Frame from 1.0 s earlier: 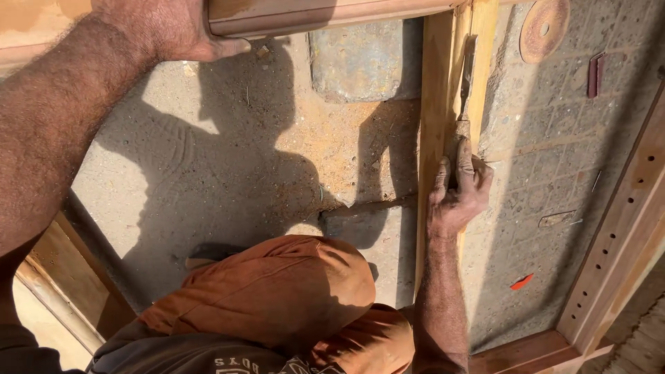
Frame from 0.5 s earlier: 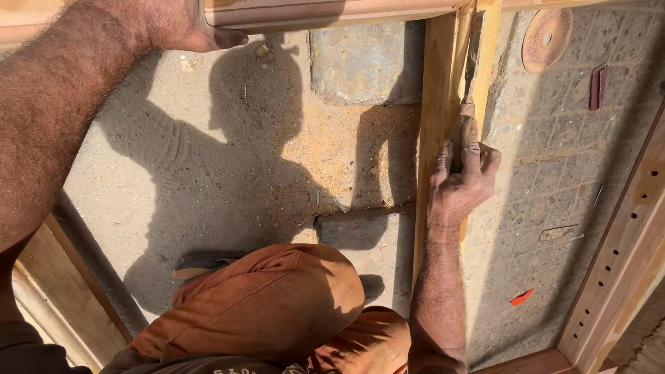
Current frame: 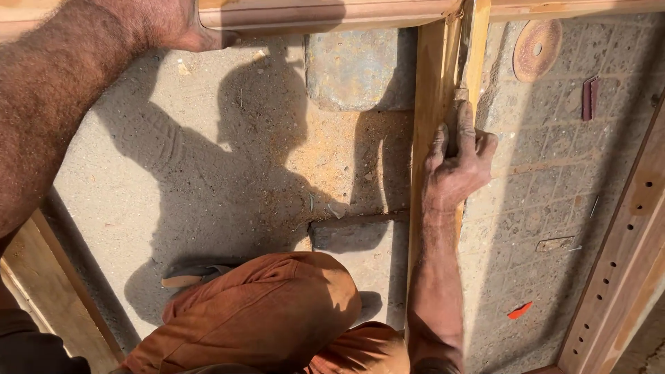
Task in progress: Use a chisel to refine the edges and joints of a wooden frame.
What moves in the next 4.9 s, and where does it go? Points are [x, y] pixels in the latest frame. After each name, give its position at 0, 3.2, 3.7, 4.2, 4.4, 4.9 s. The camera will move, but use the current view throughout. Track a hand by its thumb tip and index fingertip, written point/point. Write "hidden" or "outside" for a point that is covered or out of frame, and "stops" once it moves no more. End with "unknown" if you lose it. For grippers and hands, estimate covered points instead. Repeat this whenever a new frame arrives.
wood-handled chisel: [462, 87] [452, 101] [457, 106] [462, 97] [465, 102] [464, 82]
left hand: [213, 50]/[186, 13] [228, 43]/outside [222, 41]/outside [237, 43]/outside [221, 36]/outside [228, 30]/outside
right hand: [441, 136]/[464, 115] [446, 131]/[459, 104] [451, 135]/[465, 111] [459, 124]/[468, 102] [466, 120]/[477, 98] [475, 99]/[479, 82]

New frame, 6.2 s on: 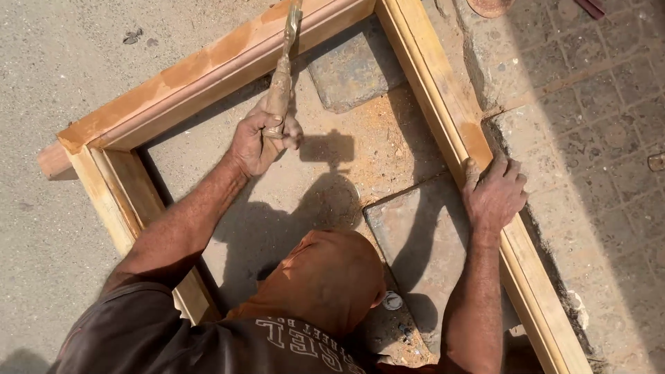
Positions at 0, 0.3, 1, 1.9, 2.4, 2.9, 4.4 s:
wood-handled chisel: [283, 69] [308, 61] [293, 38] [308, 6] outside outside outside
left hand: [281, 120]/[291, 97] [304, 86]/[293, 74] [286, 60]/[278, 35] [298, 30]/[291, 2] [297, 2]/outside outside [287, 17]/outside
right hand: [469, 159]/[505, 155] [465, 151]/[498, 156] [477, 148]/[507, 155] [475, 135]/[506, 149] [461, 117]/[491, 127] [458, 112]/[484, 126] [454, 118]/[483, 128]

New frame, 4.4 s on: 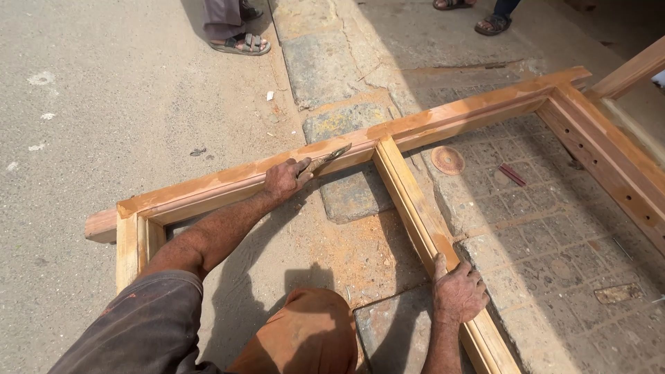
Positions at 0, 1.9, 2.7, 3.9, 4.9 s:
wood-handled chisel: [321, 164] hidden [323, 181] [326, 173] [329, 179]
right hand: [440, 256]/[467, 267] [435, 262]/[477, 269] [438, 267]/[480, 273] [439, 265]/[479, 269] [431, 262]/[474, 269]

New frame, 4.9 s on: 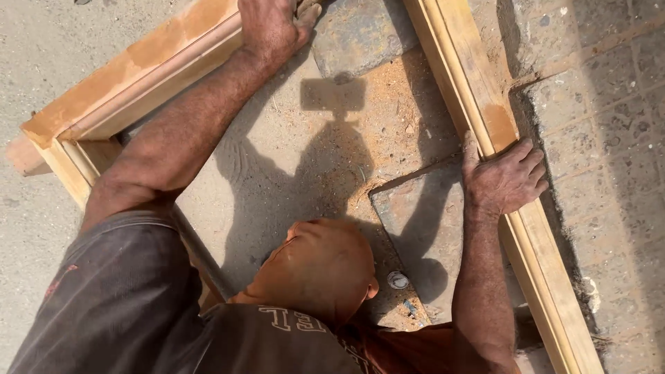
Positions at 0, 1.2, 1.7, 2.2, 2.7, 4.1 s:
wood-handled chisel: [310, 5] hidden outside outside outside [414, 99]
right hand: [467, 135]/[527, 143] [472, 138]/[531, 143] [473, 135]/[535, 139] [481, 136]/[541, 145] [481, 135]/[543, 144] [482, 134]/[545, 129]

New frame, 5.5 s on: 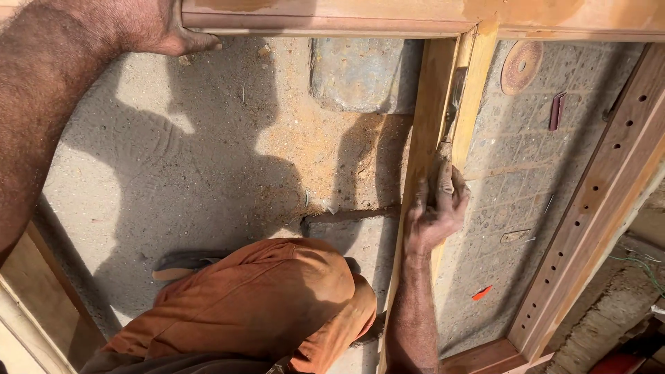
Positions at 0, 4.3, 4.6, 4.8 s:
wood-handled chisel: [446, 143] [420, 143] [430, 152] [426, 135]
right hand: [421, 179]/[443, 165] [404, 176]/[428, 161] [416, 180]/[434, 165] [419, 165]/[432, 145]

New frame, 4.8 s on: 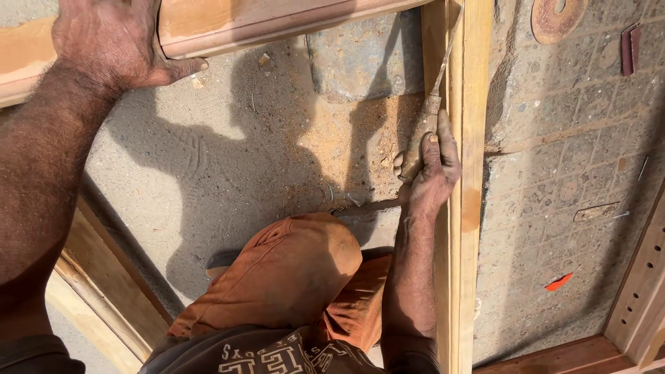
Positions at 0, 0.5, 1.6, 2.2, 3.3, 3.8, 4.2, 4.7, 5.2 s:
wood-handled chisel: [433, 100] [378, 100] [485, 127] [486, 122] [492, 121] [493, 113] [486, 138] [476, 176] [406, 143]
left hand: [198, 73]/[148, 4] [179, 50]/outside outside outside outside outside outside [190, 30]/outside [182, 20]/outside
right hand: [429, 136]/[443, 110] [400, 131]/[394, 102] [468, 139]/[492, 139] [469, 135]/[492, 134] stops

